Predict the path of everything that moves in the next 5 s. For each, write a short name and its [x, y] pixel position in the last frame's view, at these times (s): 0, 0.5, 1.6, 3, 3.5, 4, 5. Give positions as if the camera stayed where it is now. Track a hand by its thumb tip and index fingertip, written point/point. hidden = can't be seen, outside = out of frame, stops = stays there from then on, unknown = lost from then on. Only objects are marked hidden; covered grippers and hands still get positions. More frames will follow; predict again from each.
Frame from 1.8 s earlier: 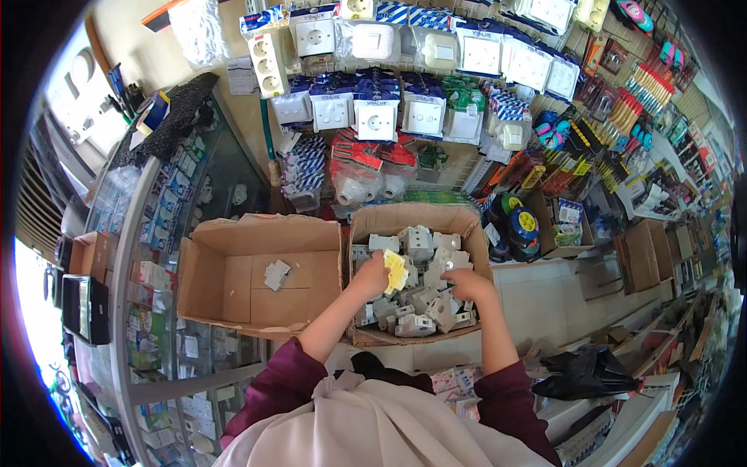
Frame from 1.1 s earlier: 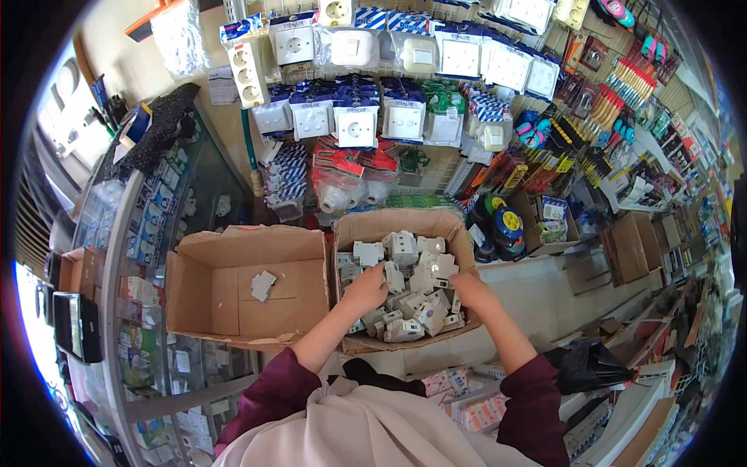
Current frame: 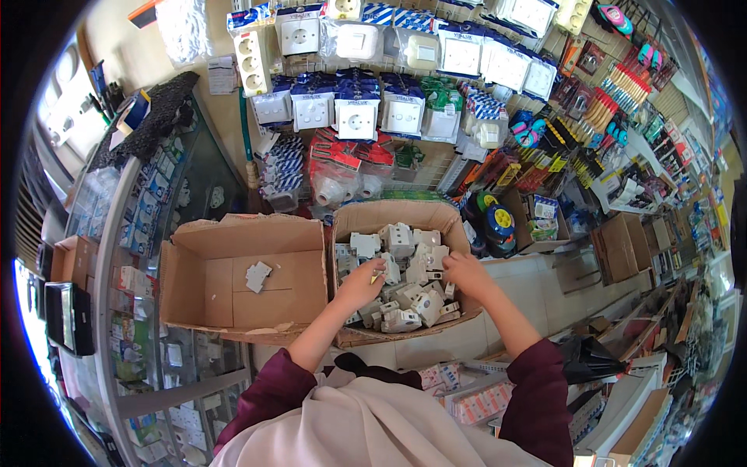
pair of white circuit breakers: hidden [403, 276] [379, 269] [363, 258] [350, 256] [373, 271] [264, 304]
circuit breaker with yellow label: [385, 271] [364, 288] stops
white circuit breaker: hidden hidden hidden [396, 240] [394, 236] [381, 229] hidden
left hand: [382, 279]/[382, 264] [395, 274]/[400, 266] [369, 259]/[386, 265] [344, 238]/[367, 247] [334, 239]/[342, 245] [376, 271]/[362, 262] [245, 294]/[263, 276]
right hand: [453, 280]/[451, 279] [422, 261]/[419, 272] [456, 276]/[459, 271] [438, 295]/[446, 287] [371, 259]/[365, 237] [390, 232]/[396, 225] [274, 333]/[247, 296]

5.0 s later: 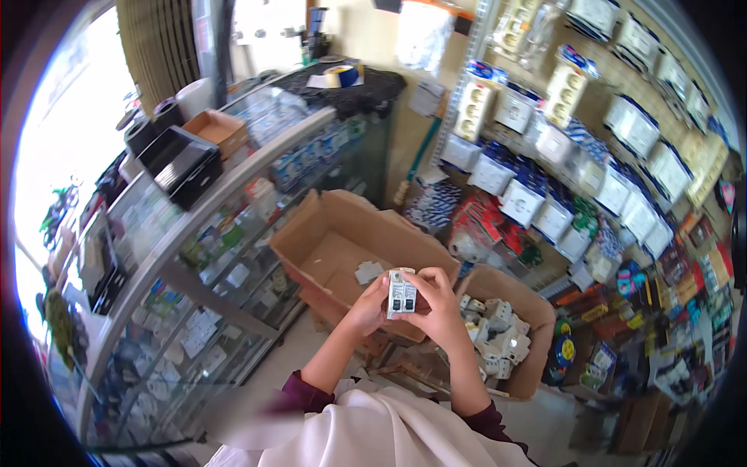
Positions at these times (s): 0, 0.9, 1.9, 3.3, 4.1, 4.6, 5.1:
green and yellow duster with blue handle: [61, 327] [61, 327] [65, 337] [313, 309] [256, 317] [209, 337] [86, 328]
pair of white circuit breakers: [402, 293] [187, 379] [167, 408] [305, 329] [272, 337] [237, 360] [175, 395]
left hand: [386, 277]/[406, 274] [177, 365]/[192, 356] [146, 403]/[160, 397] [289, 309]/[309, 314] [253, 316]/[272, 312] [212, 335]/[232, 336] [159, 379]/[174, 383]
right hand: [398, 319]/[405, 278] [186, 396]/[163, 379] [92, 338]/[92, 328] [372, 364]/[367, 345] [337, 382]/[327, 364] [291, 382]/[275, 365] [147, 377]/[134, 354]

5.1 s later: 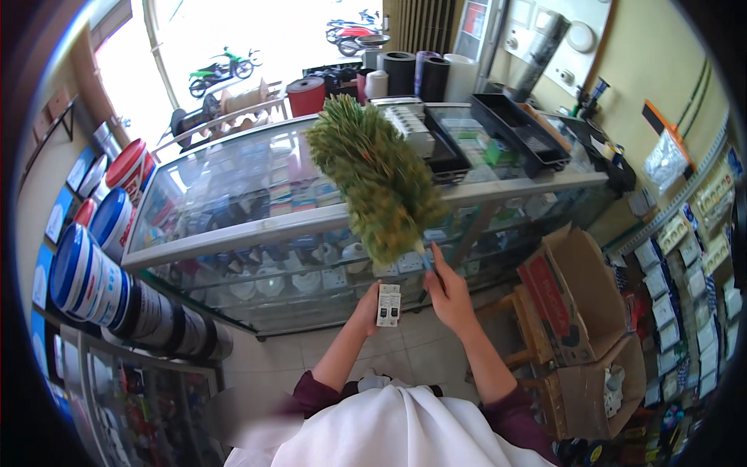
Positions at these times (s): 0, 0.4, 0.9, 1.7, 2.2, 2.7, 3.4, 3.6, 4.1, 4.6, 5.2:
green and yellow duster with blue handle: [379, 181] [308, 148] [298, 143] stops
pair of white circuit breakers: [389, 305] [349, 317] [342, 309] [383, 278] [421, 221] [431, 162] [421, 162] stops
left hand: [380, 279]/[398, 293] [337, 292]/[358, 307] [331, 284]/[352, 299] [369, 245]/[398, 255] [411, 242]/[405, 203] [429, 191]/[422, 163] [411, 180]/[401, 159] [413, 181]/[404, 161] stops
right hand: [429, 276]/[433, 248] [316, 190]/[314, 167] [305, 212]/[310, 182] [377, 302]/[377, 263] [416, 239]/[435, 203] [446, 167]/[448, 135] [431, 172]/[430, 151] [431, 175]/[429, 155] [437, 176]/[432, 156] [433, 163]/[434, 158] [443, 164]/[441, 155]

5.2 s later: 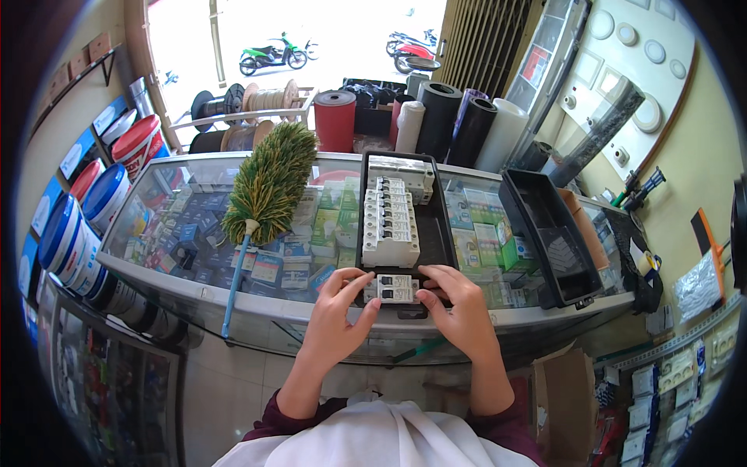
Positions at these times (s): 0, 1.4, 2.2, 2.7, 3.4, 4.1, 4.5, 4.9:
single white circuit breaker: hidden hidden outside outside outside [509, 440] [326, 381] [250, 365]
left hand: [372, 302]/[370, 278] outside outside outside outside [502, 427]/[509, 429] [310, 366]/[332, 375] [234, 354]/[255, 355]
right hand: [420, 292]/[424, 273] outside outside outside outside [503, 461]/[518, 457] [345, 393]/[347, 392] [247, 288]/[243, 281]

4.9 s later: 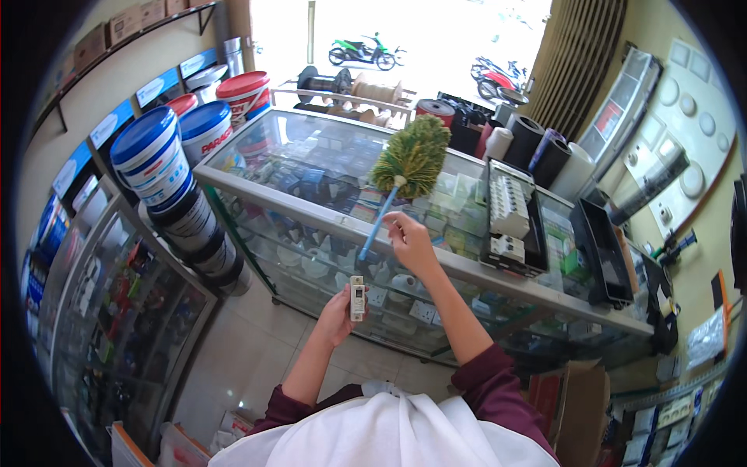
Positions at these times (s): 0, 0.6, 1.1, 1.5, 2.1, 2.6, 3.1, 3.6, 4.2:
green and yellow duster with blue handle: [410, 163] [413, 162] [394, 214] [434, 318] [513, 396] [556, 419] [532, 406] [513, 366] [468, 333]
single white circuit breaker: [357, 298] [325, 287] [359, 301] [412, 349] [465, 386] [503, 409] [501, 424] [459, 356] [426, 328]
left hand: [346, 284]/[365, 290] [312, 273]/[330, 279] [352, 280]/[362, 291] [415, 332]/[417, 330] [505, 385]/[502, 386] [516, 398]/[509, 405] [516, 406]/[508, 408] [464, 341]/[473, 355] [422, 318]/[442, 325]
right hand: [391, 225]/[388, 220] [400, 197]/[411, 187] [433, 290]/[433, 278] [459, 376]/[463, 358] [498, 446]/[511, 435] [517, 458]/[531, 449] [495, 455]/[510, 446] [455, 415]/[475, 407] [413, 397]/[427, 383]

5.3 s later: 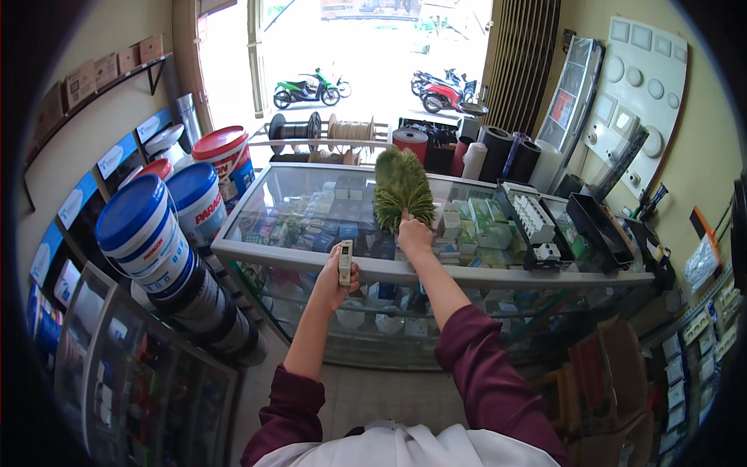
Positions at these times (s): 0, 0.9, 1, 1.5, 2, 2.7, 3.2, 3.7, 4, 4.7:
single white circuit breaker: [345, 263] [488, 255] [514, 245] [557, 229] [550, 234] [565, 226] [546, 234] [543, 236] [543, 235] [557, 234]
left hand: [339, 249]/[350, 245] [479, 232]/[493, 250] [502, 232]/[510, 246] [547, 233]/[545, 225] [537, 236]/[537, 226] [548, 214]/[545, 208] [530, 239]/[529, 225] [527, 244]/[525, 231] [529, 243]/[522, 225] [549, 251]/[551, 240]
right hand: [407, 228]/[408, 210] [499, 253]/[495, 237] [523, 250]/[521, 235] [564, 234]/[564, 221] [555, 238]/[556, 227] [567, 229]/[566, 217] [548, 240]/[552, 228] [547, 243]/[553, 231] [547, 242]/[551, 224] [575, 252]/[579, 238]

